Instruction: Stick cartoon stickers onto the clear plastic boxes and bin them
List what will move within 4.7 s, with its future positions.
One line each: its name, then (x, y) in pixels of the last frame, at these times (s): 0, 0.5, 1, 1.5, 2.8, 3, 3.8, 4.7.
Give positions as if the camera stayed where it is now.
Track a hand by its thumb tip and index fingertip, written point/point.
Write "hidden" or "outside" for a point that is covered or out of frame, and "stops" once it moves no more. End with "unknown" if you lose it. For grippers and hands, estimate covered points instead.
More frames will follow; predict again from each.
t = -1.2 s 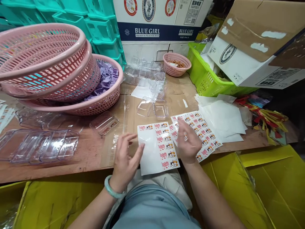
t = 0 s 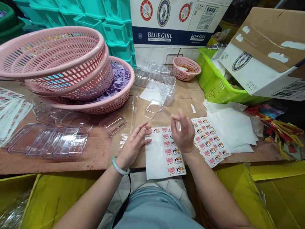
clear plastic box: (166, 118) (151, 143) (147, 144) (146, 145) (146, 143) (146, 142) (129, 148) (111, 140)
partly used cartoon sticker sheet: (164, 152) (164, 152) (164, 152) (164, 152) (164, 152) (164, 152) (164, 152) (151, 157)
small cartoon sticker: hidden hidden (149, 144) (145, 147) (147, 145) (147, 145) (129, 152) (112, 144)
left hand: (145, 129)/(149, 125) (141, 145)/(143, 134) (140, 154)/(141, 136) (140, 157)/(142, 137) (145, 147)/(145, 139) (145, 148)/(145, 139) (125, 154)/(124, 141) (144, 141)/(146, 138)
right hand: (173, 121)/(178, 110) (154, 150)/(153, 136) (149, 143)/(152, 145) (145, 146)/(149, 148) (148, 145)/(149, 148) (150, 146)/(150, 148) (135, 145)/(138, 130) (151, 184)/(145, 162)

